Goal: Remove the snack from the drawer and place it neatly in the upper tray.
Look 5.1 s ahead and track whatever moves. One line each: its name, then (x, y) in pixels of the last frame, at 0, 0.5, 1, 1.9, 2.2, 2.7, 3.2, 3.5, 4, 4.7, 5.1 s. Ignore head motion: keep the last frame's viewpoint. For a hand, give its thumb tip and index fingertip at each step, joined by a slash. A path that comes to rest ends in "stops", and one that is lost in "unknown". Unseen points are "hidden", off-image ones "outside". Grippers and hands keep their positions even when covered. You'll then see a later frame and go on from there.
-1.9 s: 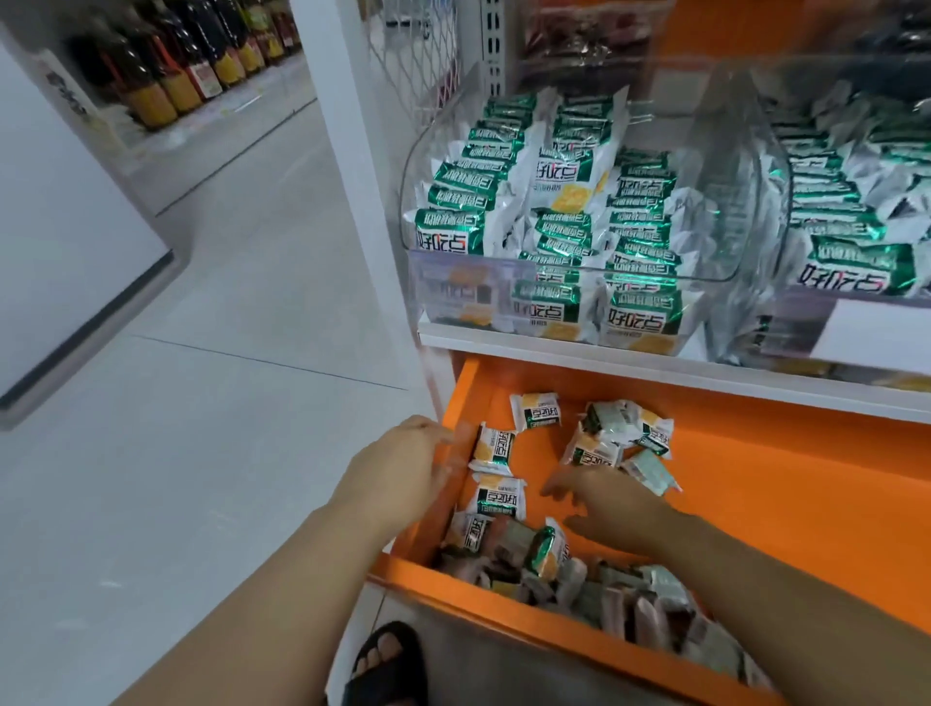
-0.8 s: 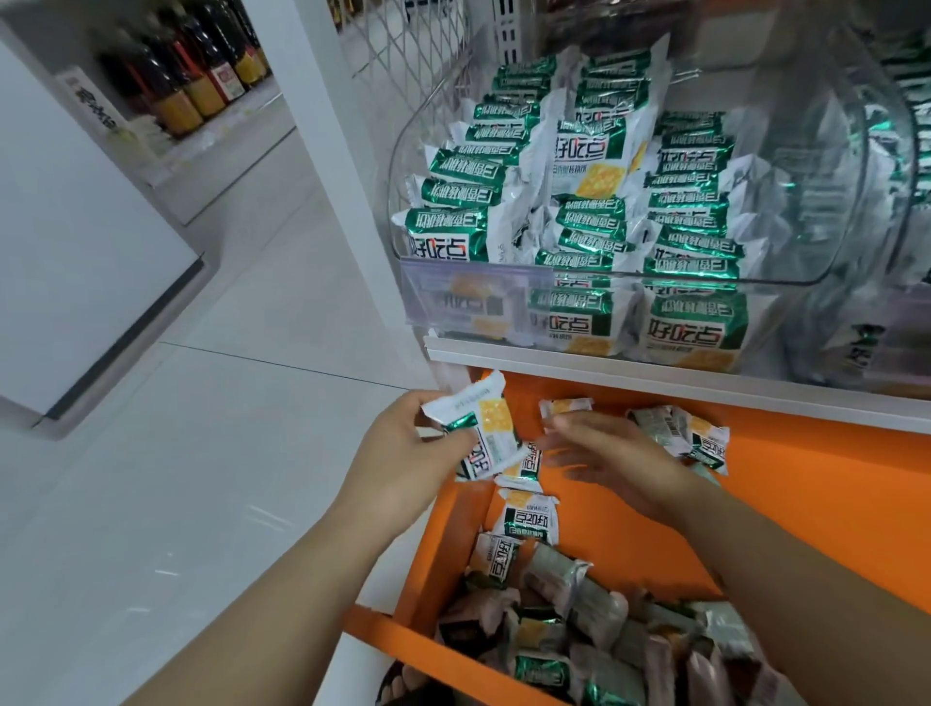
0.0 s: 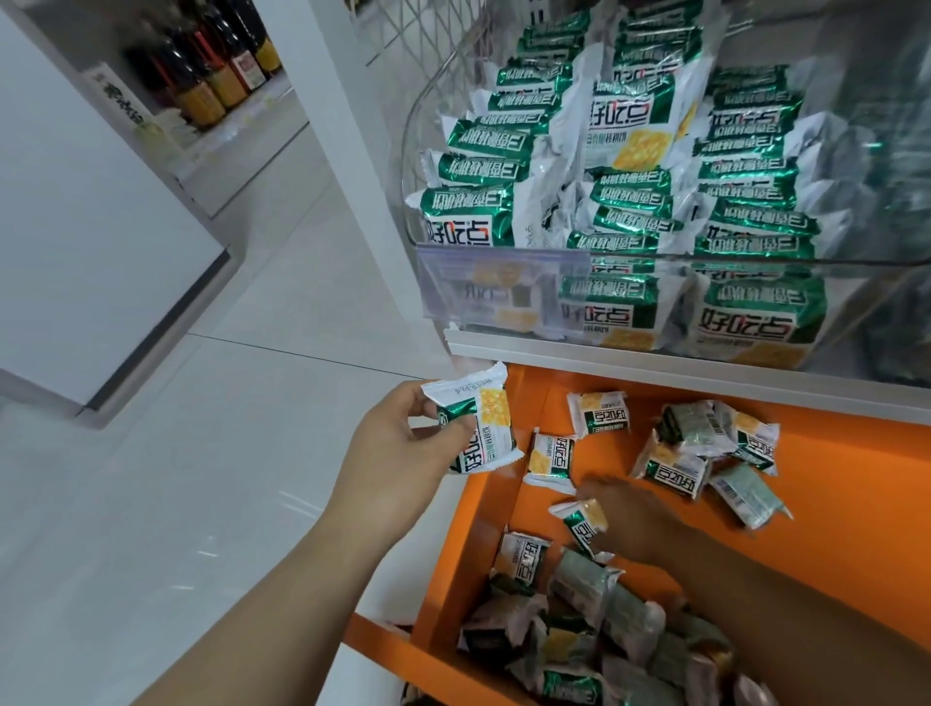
green and white biscuit packet: (476, 419) (468, 416) (488, 422) (502, 428) (507, 427) (544, 531) (647, 683) (764, 630) hidden hidden (915, 394)
green and white biscuit packet: (583, 525) (556, 508) (600, 498) (578, 521) (601, 522) outside outside hidden hidden hidden outside
green and white biscuit packet: (551, 460) (549, 460) (629, 476) (587, 488) (597, 492) outside hidden hidden hidden hidden hidden
left hand: (469, 416)/(456, 412) (461, 414)/(447, 411) (480, 414)/(468, 421) (496, 418)/(489, 410) (507, 416)/(499, 380) (562, 509)/(546, 436) (756, 584)/(756, 568) unknown
right hand: (583, 533)/(569, 485) (561, 506)/(543, 452) (608, 491)/(618, 464) (571, 532)/(599, 518) (612, 538)/(611, 507) outside unknown

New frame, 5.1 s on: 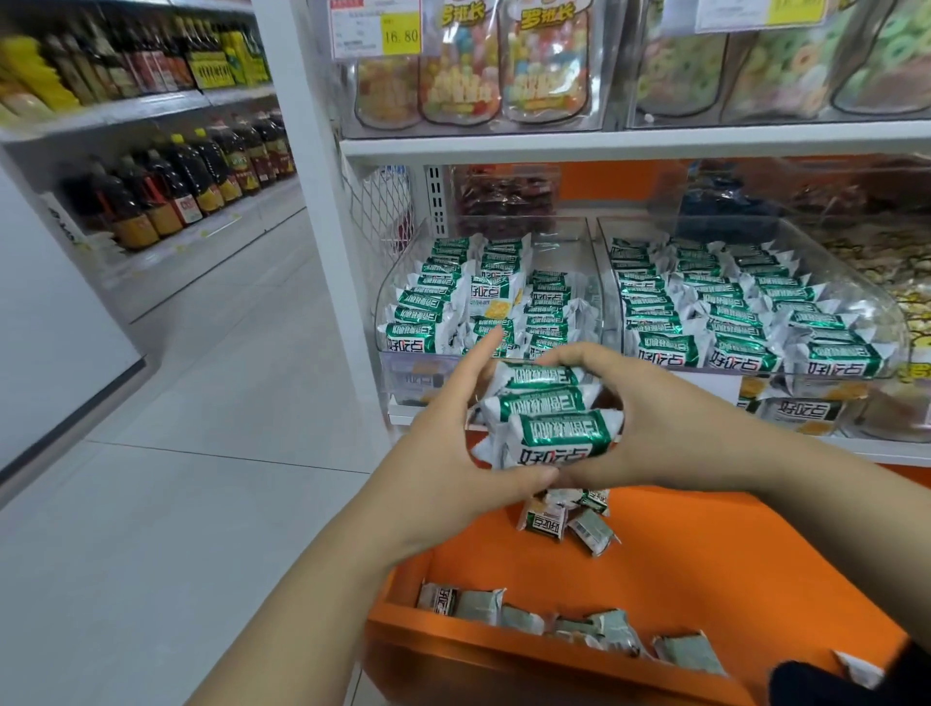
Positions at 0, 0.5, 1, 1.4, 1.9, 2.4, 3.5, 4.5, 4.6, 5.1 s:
green and white biscuit packet: (535, 378) (497, 265) (484, 284) hidden hidden hidden (488, 287) stops
green and white biscuit packet: (560, 440) (492, 309) (483, 322) (470, 326) hidden hidden (480, 327) stops
green and white biscuit packet: (541, 403) (491, 282) (481, 296) hidden hidden hidden (485, 300) stops
green and white biscuit packet: (543, 520) (543, 520) (543, 520) (543, 520) (543, 520) (543, 520) (532, 505) (538, 589) stops
green and white biscuit packet: (542, 476) (542, 476) (542, 476) (542, 476) (542, 476) (542, 476) (542, 476) (528, 523) (526, 522) (520, 538)
green and white biscuit packet: (554, 475) (554, 475) (554, 475) (554, 475) (554, 475) (554, 475) (554, 475) (538, 510) (534, 509) (523, 506)
left hand: (559, 473)/(504, 318) (453, 382)/(421, 321) (455, 393)/(432, 327) (457, 400)/(433, 333) (455, 400)/(433, 333) (454, 396)/(434, 332) (429, 512)/(418, 480) (440, 502)/(423, 460) stops
right hand: (540, 483)/(521, 369) (486, 325)/(505, 246) (479, 336)/(489, 265) (468, 315)/(461, 281) (446, 305)/(437, 265) (429, 308)/(409, 281) (543, 535)/(519, 505) (542, 596)/(517, 545) (531, 588)/(515, 547) (529, 556)/(513, 513)

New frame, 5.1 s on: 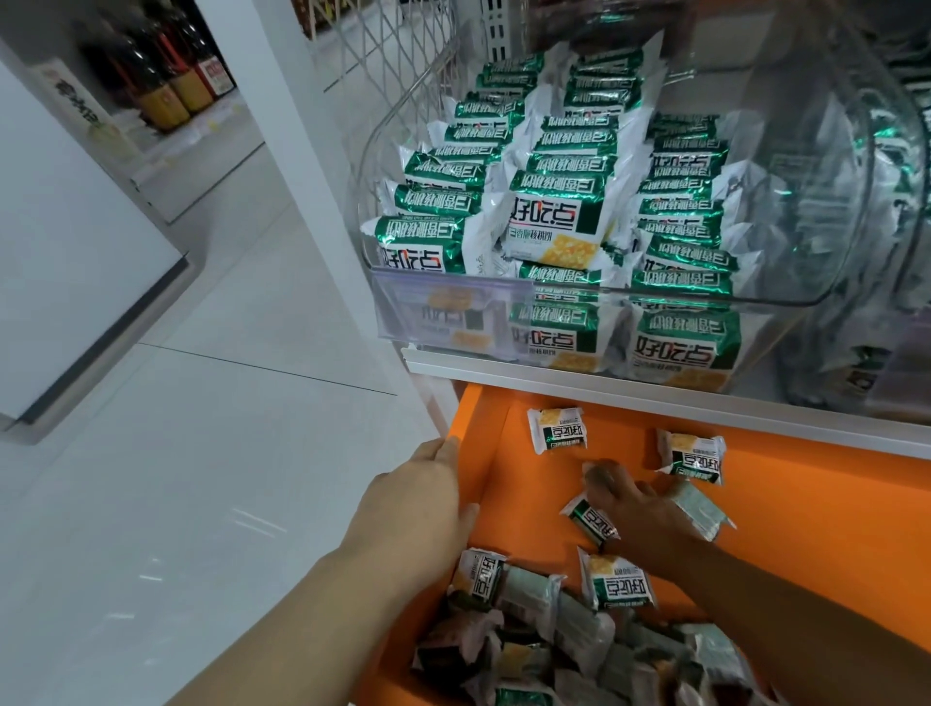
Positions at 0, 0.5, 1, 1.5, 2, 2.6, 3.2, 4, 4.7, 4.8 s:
green and white biscuit packet: (589, 518) (580, 527) (545, 567) hidden hidden (600, 645) (667, 691) outside (586, 128) (576, 157)
green and white biscuit packet: (598, 477) (589, 491) (542, 516) hidden hidden hidden hidden hidden (585, 204) (569, 231)
left hand: (478, 487)/(458, 414) (480, 501)/(458, 418) (481, 524)/(464, 451) (535, 546)/(526, 576) unknown
right hand: (599, 536)/(582, 477) (572, 542)/(571, 484) (558, 570)/(556, 544) (593, 666)/(658, 599) unknown

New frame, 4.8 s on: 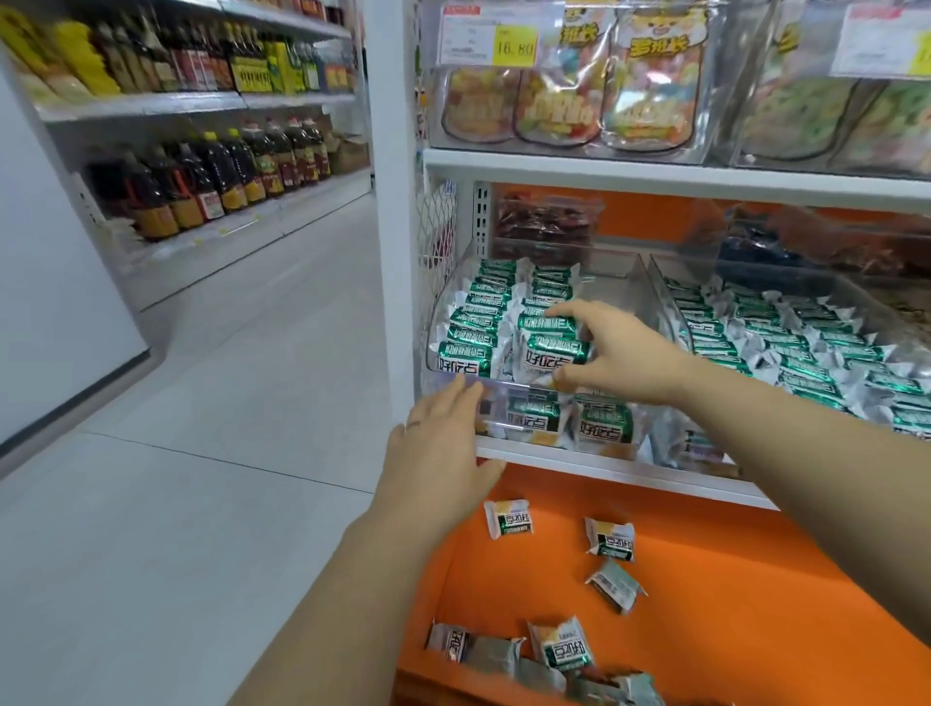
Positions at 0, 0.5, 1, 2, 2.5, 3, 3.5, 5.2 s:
green and white biscuit packet: (509, 518) (509, 518) (509, 518) (509, 518) (511, 513) (516, 540) (519, 595) (553, 590)
green and white biscuit packet: (551, 326) (537, 338) (534, 349) stops
green and white biscuit packet: (553, 360) (532, 366) (524, 367) (530, 374) stops
left hand: (504, 448)/(480, 364) (502, 452)/(479, 372) (501, 450)/(486, 379) (527, 525)/(529, 516) (513, 539)/(523, 508) (526, 551)/(522, 521) (529, 582)/(516, 543) (563, 585)/(551, 553)
right hand: (548, 372)/(539, 304) (529, 379)/(529, 320) (531, 399)/(509, 349) (651, 613)/(617, 575) (623, 645)/(592, 605) (628, 599)/(642, 585) (617, 580)/(629, 572) unknown

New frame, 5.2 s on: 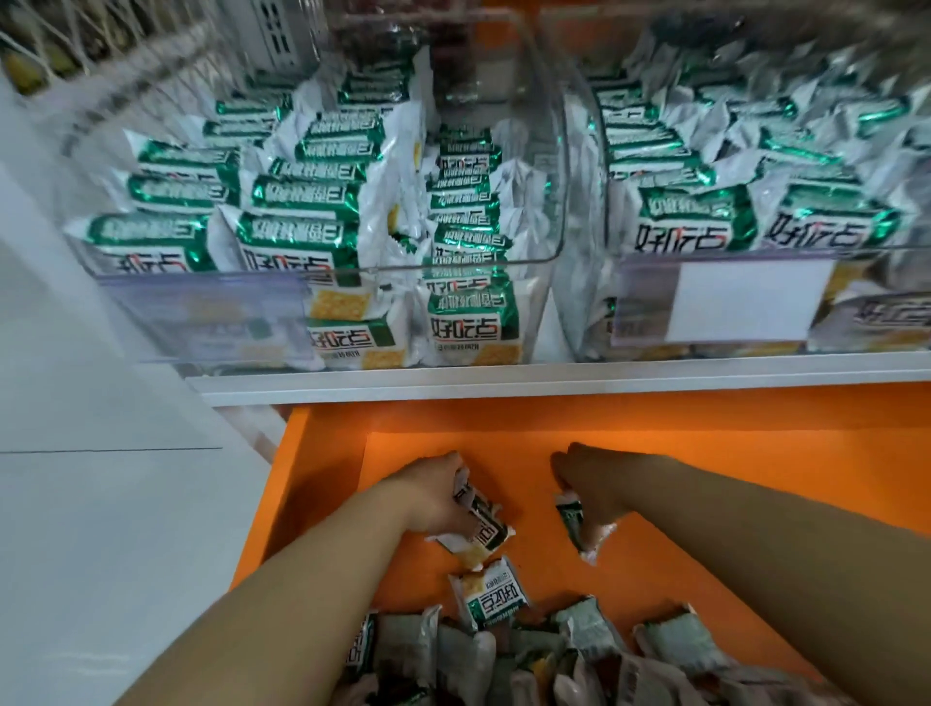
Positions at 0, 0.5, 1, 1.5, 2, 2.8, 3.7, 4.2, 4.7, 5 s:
green and white biscuit packet: (474, 524) (480, 537) hidden (349, 616) hidden outside (462, 44) (467, 69) (476, 70) (473, 58)
green and white biscuit packet: hidden (587, 507) hidden (456, 636) hidden outside (474, 64) (471, 90) (478, 89) (474, 80)
green and white biscuit packet: hidden (610, 528) (543, 606) (551, 593) (470, 501) (481, 25) (474, 97) (467, 127) stops
left hand: (478, 527)/(463, 486) (476, 562)/(448, 471) unknown

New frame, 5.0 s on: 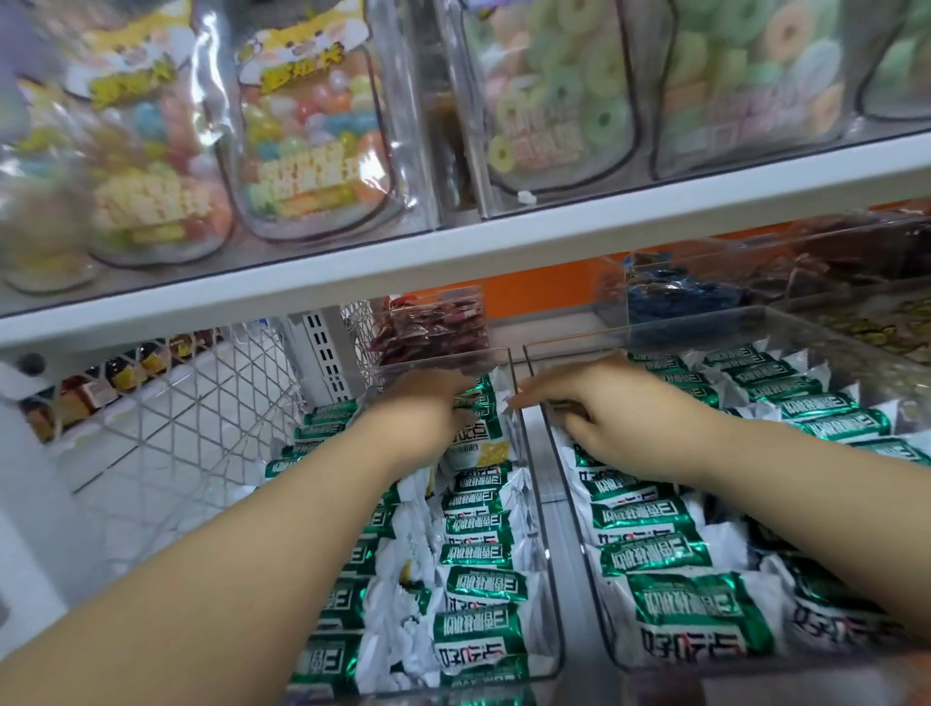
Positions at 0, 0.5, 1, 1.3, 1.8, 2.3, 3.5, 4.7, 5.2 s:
left hand: (474, 407)/(475, 371) (441, 675)/(488, 604) outside outside outside outside outside outside outside
right hand: (554, 400)/(490, 396) (573, 644)/(513, 628) outside outside outside outside outside outside outside

